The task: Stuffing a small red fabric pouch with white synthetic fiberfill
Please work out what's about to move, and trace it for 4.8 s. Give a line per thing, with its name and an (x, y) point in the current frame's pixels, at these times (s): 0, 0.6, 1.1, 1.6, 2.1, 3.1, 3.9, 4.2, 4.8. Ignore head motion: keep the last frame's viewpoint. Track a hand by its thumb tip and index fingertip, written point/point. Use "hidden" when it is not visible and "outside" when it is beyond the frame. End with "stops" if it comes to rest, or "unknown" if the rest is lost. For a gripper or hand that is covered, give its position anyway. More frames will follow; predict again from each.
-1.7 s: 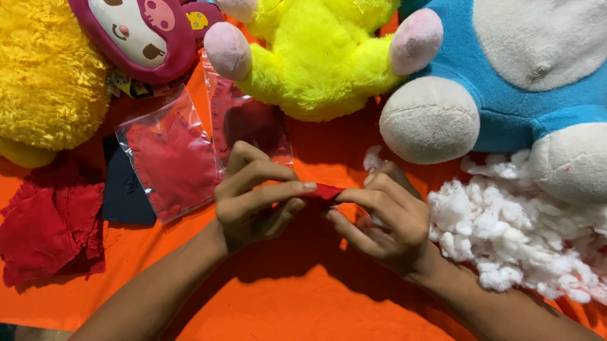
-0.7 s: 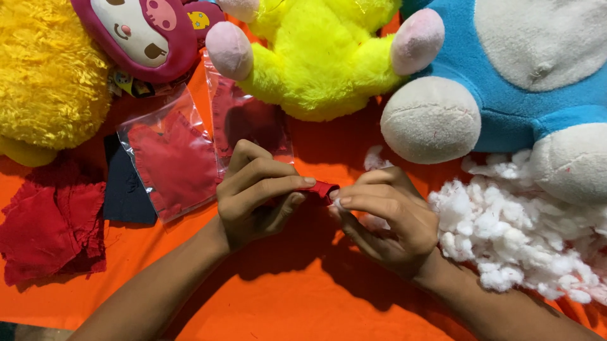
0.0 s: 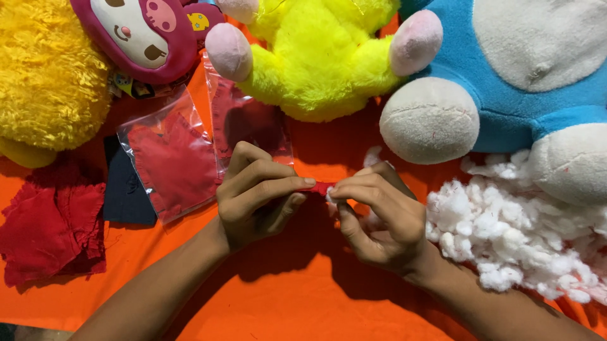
small red fabric pouch: (319, 189) (318, 183) (319, 194) (317, 197) (302, 201) (319, 202) (324, 202) (330, 210) (334, 201)
left hand: (302, 194)/(309, 182) (302, 194)/(309, 182) (303, 198)/(313, 186) (304, 200)/(314, 189) (317, 214)/(322, 203) (323, 202)/(319, 181) (321, 203)/(322, 170) (330, 218)/(335, 178) (328, 207)/(329, 170)
right hand: (339, 204)/(334, 192) (334, 203)/(330, 192) (341, 197)/(328, 198) (335, 211)/(337, 183) (326, 207)/(319, 176) (330, 212)/(317, 186) (325, 209)/(320, 195) (325, 224)/(325, 201) (337, 211)/(327, 185)

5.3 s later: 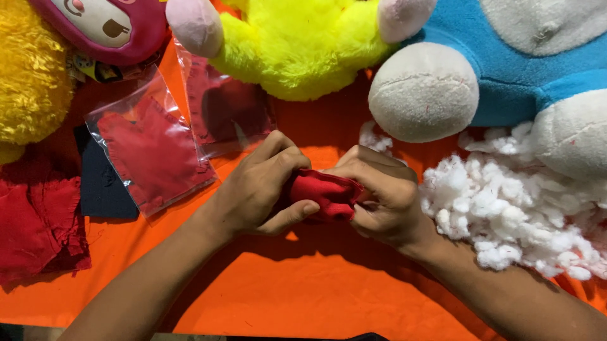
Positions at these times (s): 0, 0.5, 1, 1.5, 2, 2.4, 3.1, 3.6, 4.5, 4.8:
small red fabric pouch: (321, 193) (304, 196) (314, 244) (314, 216) (315, 203) (302, 175) (294, 165) (293, 165) (296, 170) (294, 170)
small white fiberfill tuft: hidden hidden (305, 171) (323, 165) (348, 173) (371, 171) (349, 173) (340, 170) (340, 166) (330, 167)
left hand: (316, 205)/(310, 170) (293, 203)/(292, 172) (308, 228)/(316, 213) (304, 203)/(316, 183) (304, 189)/(309, 182) (281, 165)/(286, 150) (293, 164)/(277, 148) (295, 166)/(279, 151) (296, 170)/(279, 156) (295, 170)/(278, 156)
right hand: (322, 213)/(320, 182) (340, 206)/(316, 185) (317, 187)/(315, 162) (326, 181)/(337, 170) (338, 172)/(335, 167) (371, 167)/(373, 154) (341, 176)/(367, 153) (345, 176)/(337, 163) (344, 171)/(361, 152) (341, 182)/(331, 168)

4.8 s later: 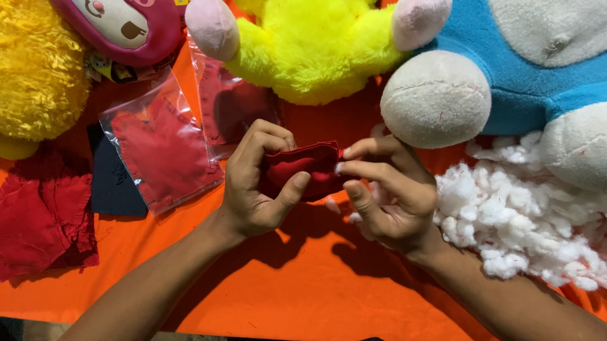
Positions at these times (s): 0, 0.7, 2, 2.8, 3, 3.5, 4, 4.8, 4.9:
small red fabric pouch: (303, 170) (312, 173) (313, 181) (313, 185) (310, 188) (311, 179) (308, 179) (319, 208) (321, 217)
left hand: (304, 171)/(287, 156) (307, 173)/(293, 157) (311, 189)/(309, 169) (308, 192)/(302, 173) (305, 196)/(301, 164) (318, 188)/(308, 163) (311, 184)/(308, 159) (304, 203)/(330, 133) (308, 212)/(336, 141)
right hand: (350, 183)/(340, 169) (330, 193)/(350, 169) (326, 188)/(344, 177) (321, 202)/(333, 195) (324, 203)/(337, 196) (327, 200)/(344, 192) (324, 201)/(338, 192) (351, 173)/(348, 148) (348, 174)/(346, 148)

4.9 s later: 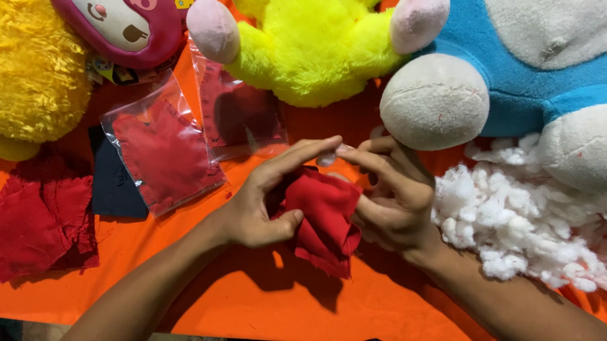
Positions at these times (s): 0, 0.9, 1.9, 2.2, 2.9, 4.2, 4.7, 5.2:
small red fabric pouch: (321, 218) (303, 169) (300, 166) (298, 165) (307, 179) (312, 190) (288, 160) (284, 169)
small white fiberfill tuft: (327, 157) (338, 162) (338, 166) hidden hidden hidden hidden hidden
white fiberfill clump: (378, 133) (378, 133) (378, 133) (378, 133) (378, 133) (378, 133) (378, 133) (372, 144)
left hand: (308, 213)/(335, 143) (302, 177)/(303, 150) (300, 171)/(303, 145) (298, 171)/(301, 145) (310, 181)/(311, 152) (330, 213)/(320, 176) (306, 174)/(282, 138) (303, 178)/(285, 145)
right hand: (347, 175)/(346, 149) (345, 176)/(344, 167) (342, 179)/(337, 170) (341, 185)/(338, 173) (334, 191)/(341, 143) (345, 193)/(344, 175) (347, 167)/(346, 149) (369, 166)/(368, 143)

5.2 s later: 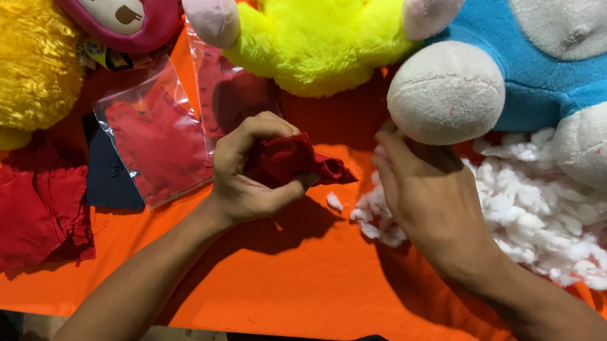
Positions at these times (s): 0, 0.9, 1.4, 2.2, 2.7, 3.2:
small red fabric pouch: (289, 162) (308, 204) (305, 199) (298, 183) (302, 183) (303, 187)
white fiberfill clump: (384, 137) (354, 170) (360, 197) (339, 190) (327, 157) (330, 169)
left hand: (309, 172)/(291, 137) (324, 210)/(320, 191) (321, 214)/(320, 183) (320, 201)/(312, 164) (331, 201)/(314, 162) (322, 207)/(318, 171)
right hand: (377, 160)/(377, 136) (364, 176)/(374, 170) (356, 201)/(349, 176) (343, 203)/(338, 170) (337, 202)/(345, 146) (341, 208)/(360, 165)

